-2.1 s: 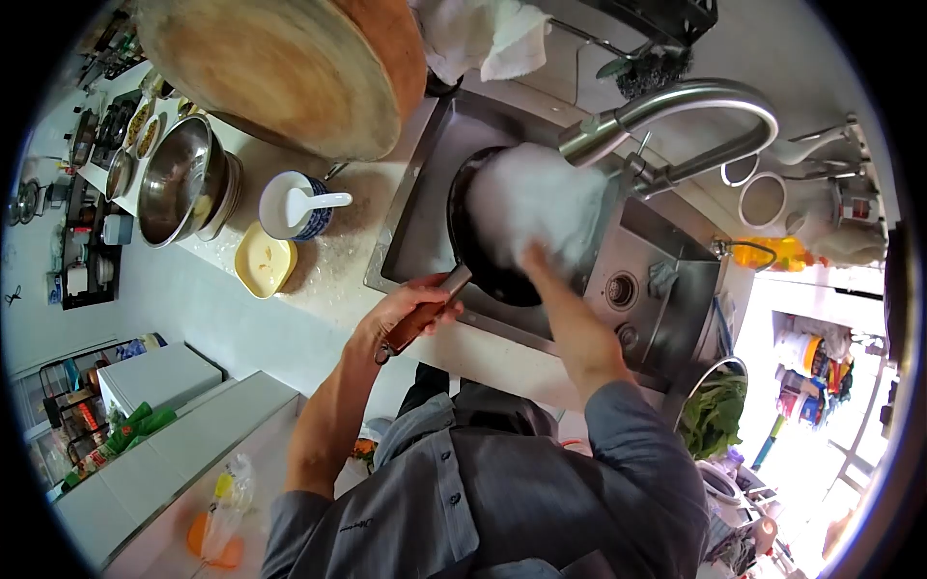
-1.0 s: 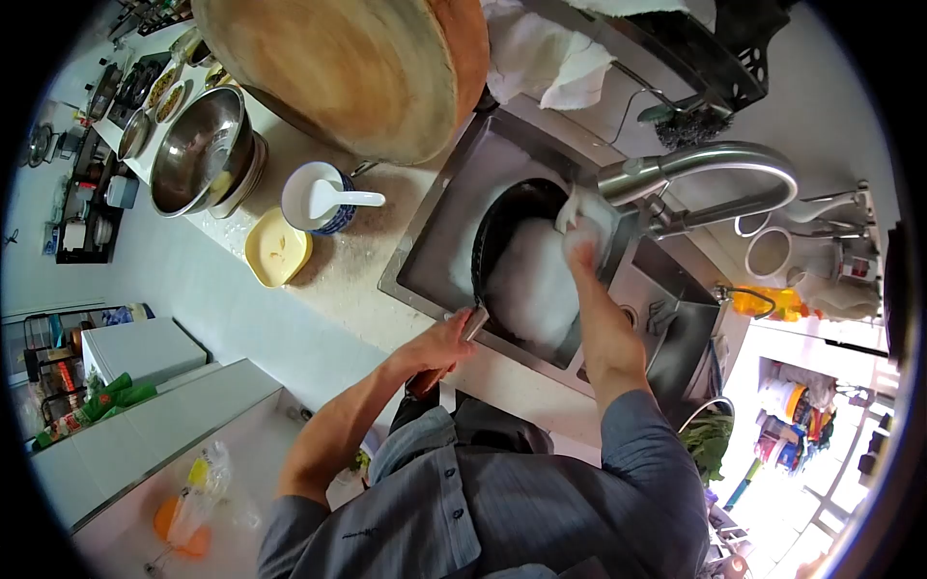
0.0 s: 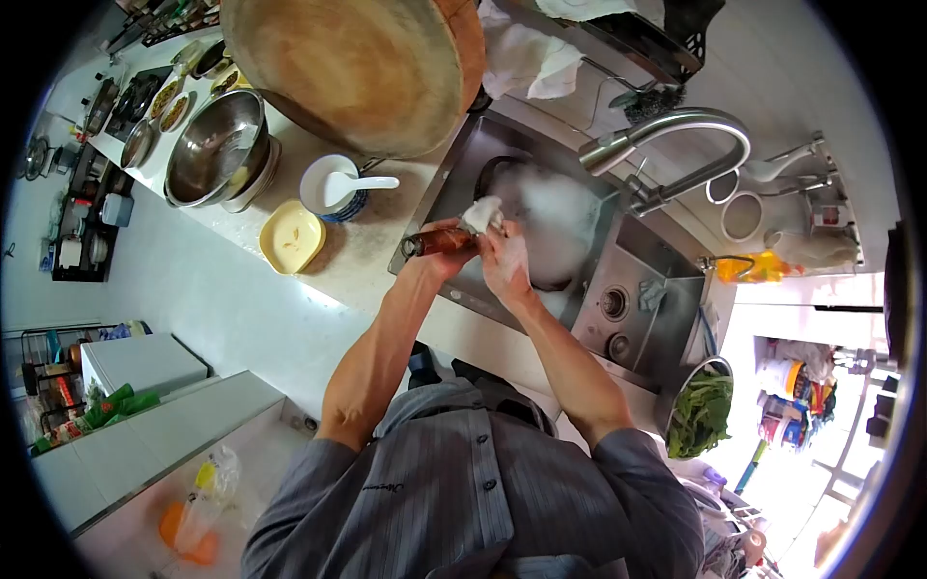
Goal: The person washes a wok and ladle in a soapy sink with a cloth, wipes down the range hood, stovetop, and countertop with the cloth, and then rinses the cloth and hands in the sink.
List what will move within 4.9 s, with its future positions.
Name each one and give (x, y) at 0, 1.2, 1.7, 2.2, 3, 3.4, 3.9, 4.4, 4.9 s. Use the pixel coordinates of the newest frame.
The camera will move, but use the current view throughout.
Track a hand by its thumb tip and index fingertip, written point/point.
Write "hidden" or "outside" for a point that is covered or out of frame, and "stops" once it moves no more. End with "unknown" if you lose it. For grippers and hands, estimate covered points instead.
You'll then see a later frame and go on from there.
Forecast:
black wok with wooden handle: (530, 226) (529, 229) (516, 227) (510, 226) (513, 232) stops
white dishcloth: (484, 214) (473, 214) (537, 193) (463, 219) (524, 226) hidden hidden hidden (531, 281)
left hand: (456, 216)/(473, 208) (482, 317)/(484, 293) (477, 340)/(470, 299) (461, 334)/(456, 292) (465, 334)/(461, 300) (466, 336)/(466, 294) (458, 326)/(462, 288) (454, 317)/(456, 279) (456, 320)/(456, 282)
right hand: (478, 241)/(474, 222) (465, 224)/(466, 218) (539, 207)/(545, 198) (472, 216)/(461, 207) (529, 232)/(528, 221) (477, 256)/(481, 253) (535, 291)/(530, 283) (494, 216)/(497, 208) (525, 282)/(523, 278)

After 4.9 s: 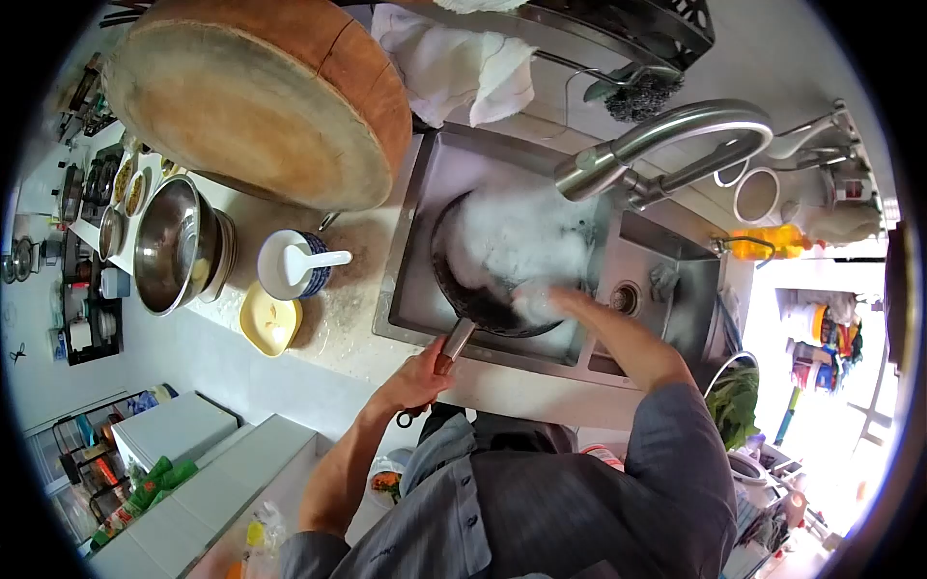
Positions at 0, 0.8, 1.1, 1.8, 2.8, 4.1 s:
black wok with wooden handle: (504, 263) (503, 262) (506, 267) (505, 270) (503, 296) (525, 392)
white dishcloth: (530, 301) (488, 308) (543, 299) hidden hidden (569, 334)
left hand: (450, 379)/(445, 334) (453, 372)/(454, 338) (455, 339)/(472, 336) (482, 385)/(481, 332) (489, 463)/(449, 381) (452, 537)/(456, 469)
right hand: (524, 304)/(522, 298) (482, 312)/(479, 306) (541, 306)/(543, 303) (523, 284)/(522, 290) (465, 289)/(466, 300) (570, 343)/(565, 339)

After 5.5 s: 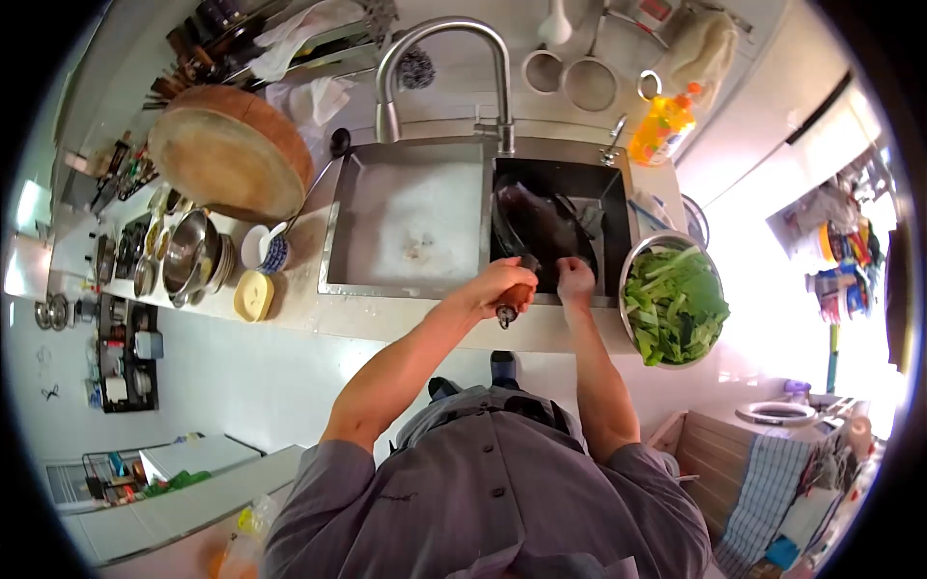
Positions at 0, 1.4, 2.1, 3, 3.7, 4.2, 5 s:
white dishcloth: hidden hidden (447, 223) (387, 221) (393, 216) (393, 246) (181, 413)
left hand: (536, 279)/(534, 278) (327, 320)/(335, 322) (351, 273)/(359, 276) (370, 211)/(383, 221) (369, 202)/(378, 216) (361, 251)/(362, 256) (172, 414)/(172, 409)
right hand: (560, 257)/(559, 262) (422, 265)/(425, 254) (437, 229)/(443, 228) (381, 204)/(373, 213) (390, 206)/(378, 215) (423, 248)/(427, 234) (180, 407)/(179, 404)

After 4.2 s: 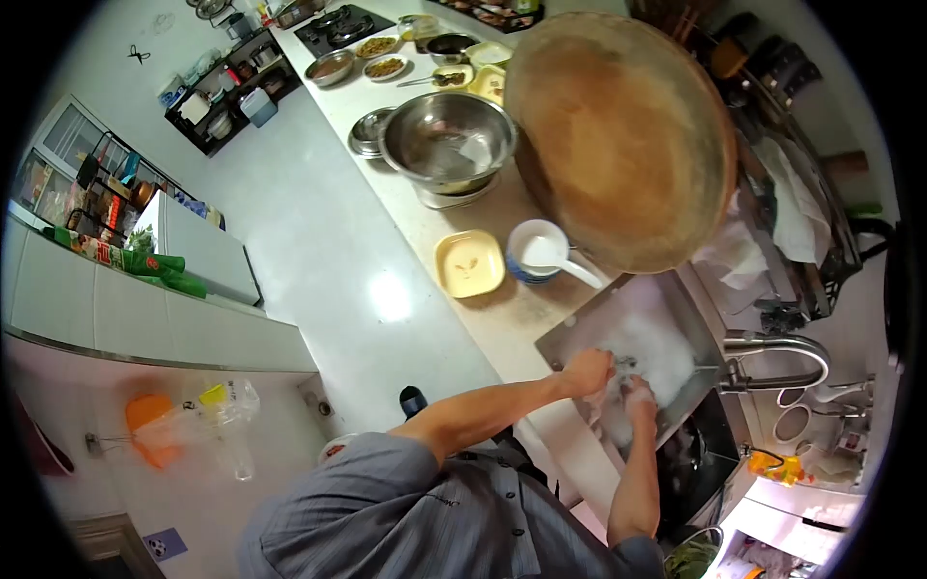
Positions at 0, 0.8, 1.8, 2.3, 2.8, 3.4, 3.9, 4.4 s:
white dishcloth: (618, 376) (254, 266) (213, 151) (215, 114) (227, 75) (254, 41) (259, 18) outside
left hand: (612, 370)/(603, 370) (242, 257)/(245, 247) (201, 159)/(207, 163) (214, 119)/(218, 119) (222, 69)/(230, 68) (248, 40)/(255, 40) (254, 18)/(263, 11) outside
right hand: (624, 392)/(633, 382) (258, 260)/(259, 252) (215, 140)/(217, 144) (206, 110)/(209, 112) (219, 64)/(219, 64) (253, 52)/(255, 48) (262, 16)/(265, 14) outside

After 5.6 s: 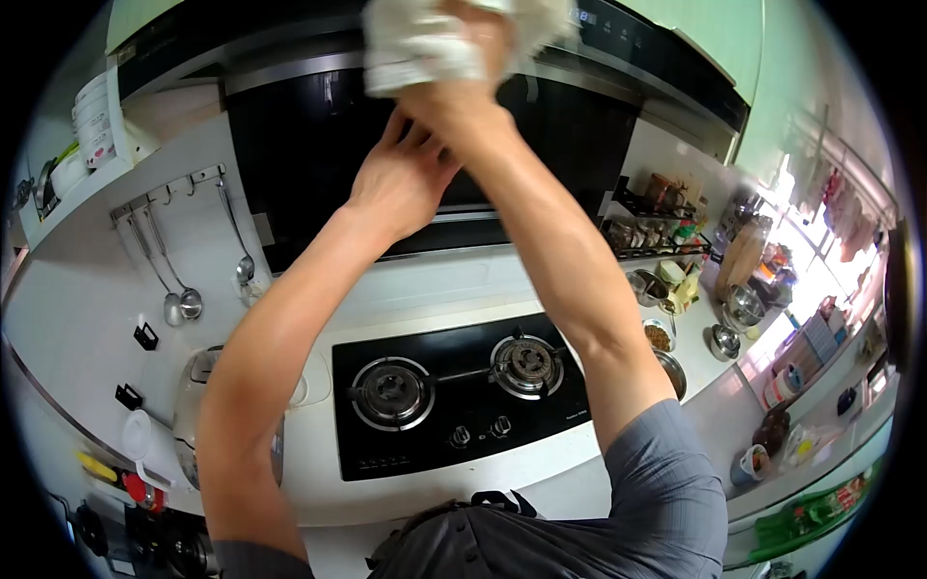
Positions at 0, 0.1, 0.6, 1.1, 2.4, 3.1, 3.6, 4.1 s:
white dishcloth: (442, 41) (327, 47) (435, 53) (689, 168) (557, 105) (361, 129) (597, 103) (315, 94)
left hand: (433, 169)/(461, 138) (413, 181)/(431, 138) (450, 186)/(479, 151) (508, 160)/(544, 124) (453, 110)/(475, 73) (324, 121)/(337, 83) (415, 119)/(440, 80) (397, 160)/(411, 120)
right hand: outside (287, 38)/(301, 10) (436, 33)/outside (668, 170)/(675, 156) (509, 106)/(526, 91) (298, 158)/(300, 129) (639, 93)/(626, 75) (352, 65)/(341, 62)

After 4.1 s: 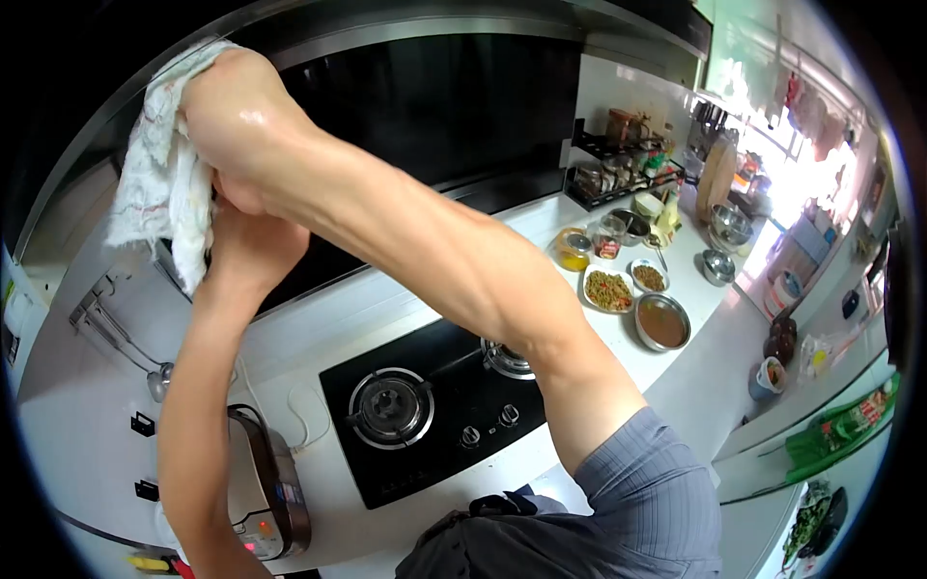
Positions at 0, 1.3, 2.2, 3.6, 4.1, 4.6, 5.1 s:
white dishcloth: (162, 166) (364, 55) (87, 242) (545, 127) (499, 166) (235, 298) (473, 164)
left hand: (300, 188)/(301, 135) (299, 206)/(310, 162) (218, 287)/(213, 259) (405, 110)/(419, 69) (360, 145)/(371, 108) (236, 225)/(238, 191) (317, 197)/(327, 160)
right hand: (192, 109)/(179, 113) (378, 9)/(362, 6) (89, 178)/(87, 176) (546, 113)/(554, 105) (465, 171)/(487, 174) (236, 299)/(238, 277) (472, 171)/(480, 169)

